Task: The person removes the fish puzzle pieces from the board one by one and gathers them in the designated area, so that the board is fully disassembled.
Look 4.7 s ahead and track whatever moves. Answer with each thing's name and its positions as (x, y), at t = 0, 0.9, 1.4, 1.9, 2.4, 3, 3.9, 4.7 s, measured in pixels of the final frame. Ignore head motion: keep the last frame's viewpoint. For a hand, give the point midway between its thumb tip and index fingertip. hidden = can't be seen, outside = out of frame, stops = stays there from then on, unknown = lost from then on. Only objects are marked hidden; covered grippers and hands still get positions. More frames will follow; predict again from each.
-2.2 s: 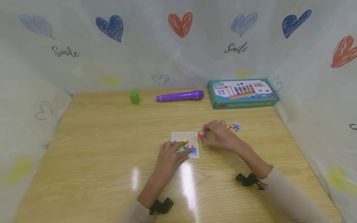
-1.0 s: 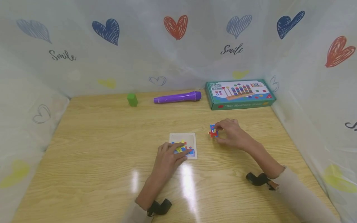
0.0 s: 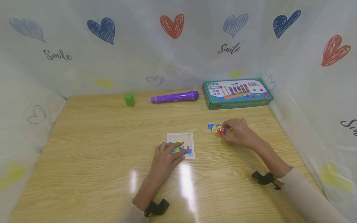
red puzzle piece with fish eye: (221, 131) (228, 131) (231, 132) stops
right hand: (223, 133) (231, 134) (234, 134) (235, 135) (231, 135) (211, 139) (184, 143) (181, 144)

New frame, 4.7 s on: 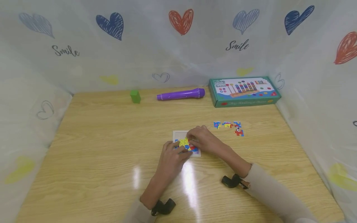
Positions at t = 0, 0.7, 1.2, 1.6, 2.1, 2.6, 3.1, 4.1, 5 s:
yellow puzzle piece with blue tab: (186, 144) (186, 143) (186, 144) (186, 143) (188, 139) (197, 137) (206, 134) (217, 132) (224, 132)
right hand: (187, 142) (187, 141) (187, 140) (187, 140) (190, 137) (199, 134) (207, 132) (218, 131) (226, 131)

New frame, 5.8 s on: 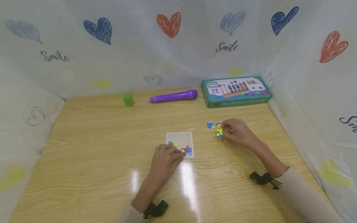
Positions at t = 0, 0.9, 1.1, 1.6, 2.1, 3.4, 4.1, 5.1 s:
yellow and blue puzzle piece with fish eye: (173, 144) (173, 144) (173, 144) (173, 144) (173, 144) (173, 144) (173, 145) (180, 139)
right hand: (223, 131) (223, 131) (223, 131) (222, 131) (203, 137) (174, 145) (175, 146) (183, 140)

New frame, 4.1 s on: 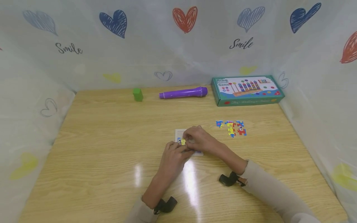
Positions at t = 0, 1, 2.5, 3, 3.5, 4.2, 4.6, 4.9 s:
yellow and blue puzzle piece with fish eye: (182, 142) (189, 136) (210, 131) (215, 130) (219, 129) (222, 129) stops
right hand: (184, 143) (193, 137) (214, 132) (219, 131) (222, 130) (225, 130) stops

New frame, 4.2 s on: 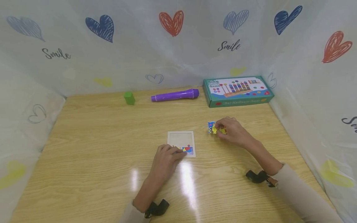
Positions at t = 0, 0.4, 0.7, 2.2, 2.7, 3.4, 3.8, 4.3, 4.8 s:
right hand: (217, 130) (218, 131) (218, 132) (196, 144) (187, 149) (188, 147) (190, 150) stops

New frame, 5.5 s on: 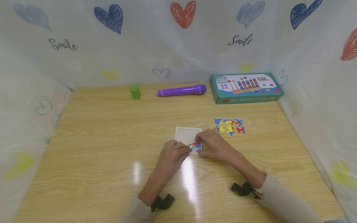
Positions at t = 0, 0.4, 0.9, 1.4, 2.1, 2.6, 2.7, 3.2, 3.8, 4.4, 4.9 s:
red and blue corner puzzle piece: (197, 146) (200, 144) (211, 141) (222, 139) (233, 136) (239, 135) (240, 135) (242, 136) stops
right hand: (196, 148) (200, 146) (211, 144) (222, 141) (233, 139) (239, 138) (240, 138) (243, 138) (243, 140) (238, 140) (222, 141)

